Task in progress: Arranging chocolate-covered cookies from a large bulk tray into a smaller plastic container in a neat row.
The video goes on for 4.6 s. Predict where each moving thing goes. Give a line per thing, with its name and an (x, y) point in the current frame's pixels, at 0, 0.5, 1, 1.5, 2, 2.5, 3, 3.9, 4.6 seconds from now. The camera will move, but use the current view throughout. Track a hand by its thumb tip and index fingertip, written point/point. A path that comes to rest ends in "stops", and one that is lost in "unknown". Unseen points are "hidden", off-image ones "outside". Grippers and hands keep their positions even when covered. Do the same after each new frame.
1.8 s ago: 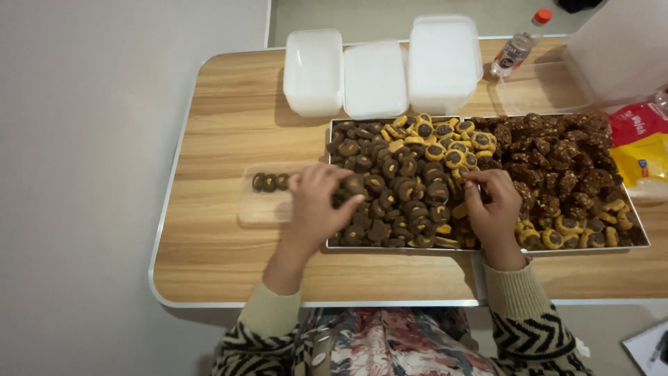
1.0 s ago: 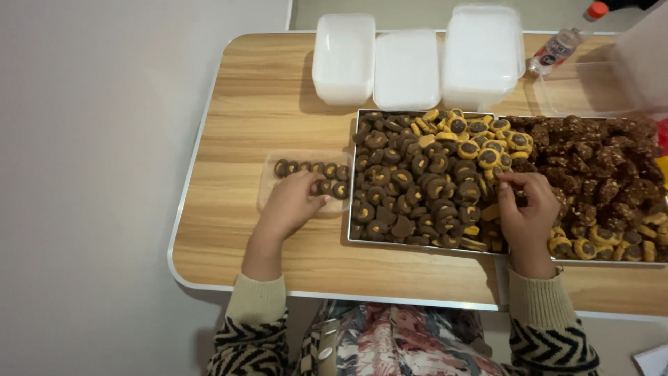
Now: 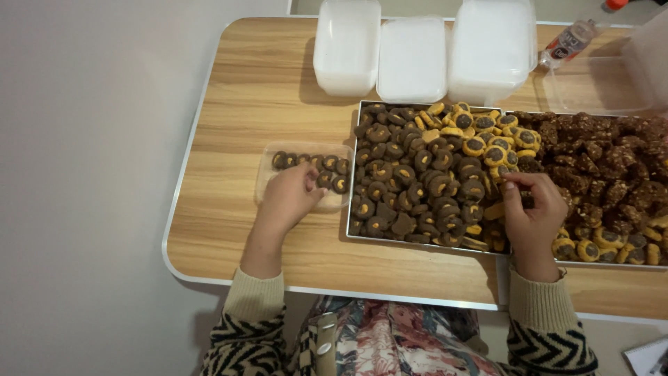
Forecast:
left hand: (324, 191)/(316, 180) (326, 193)/(317, 181) (328, 195)/(317, 188) (327, 184)/(314, 177) (401, 232)/(400, 214) (410, 248)/(407, 216) (391, 211)/(392, 197) (375, 211)/(377, 199) (300, 173)/(298, 166)

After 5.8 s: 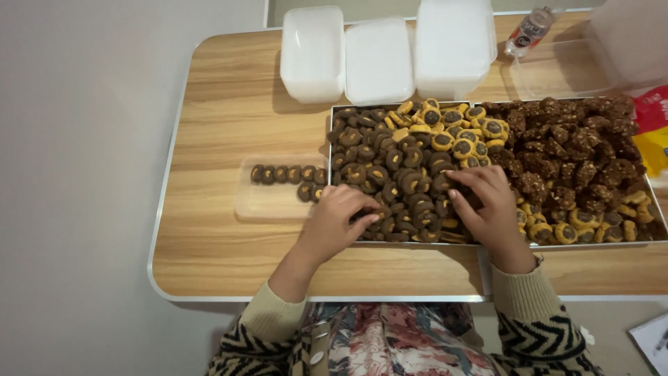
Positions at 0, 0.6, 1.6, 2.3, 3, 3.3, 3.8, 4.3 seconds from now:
left hand: (380, 220)/(378, 209) (417, 190)/(423, 173) (397, 187)/(396, 163) (407, 193)/(399, 170) (410, 188)/(414, 176) (408, 175)/(412, 164) (391, 166)/(390, 156) (341, 139)/(339, 138)
right hand: (451, 192)/(448, 173) (449, 191)/(449, 175) (437, 207)/(439, 184) (440, 203)/(441, 183) (440, 203)/(440, 185) (442, 201)/(441, 185) (442, 200)/(442, 184) (445, 195)/(443, 183)

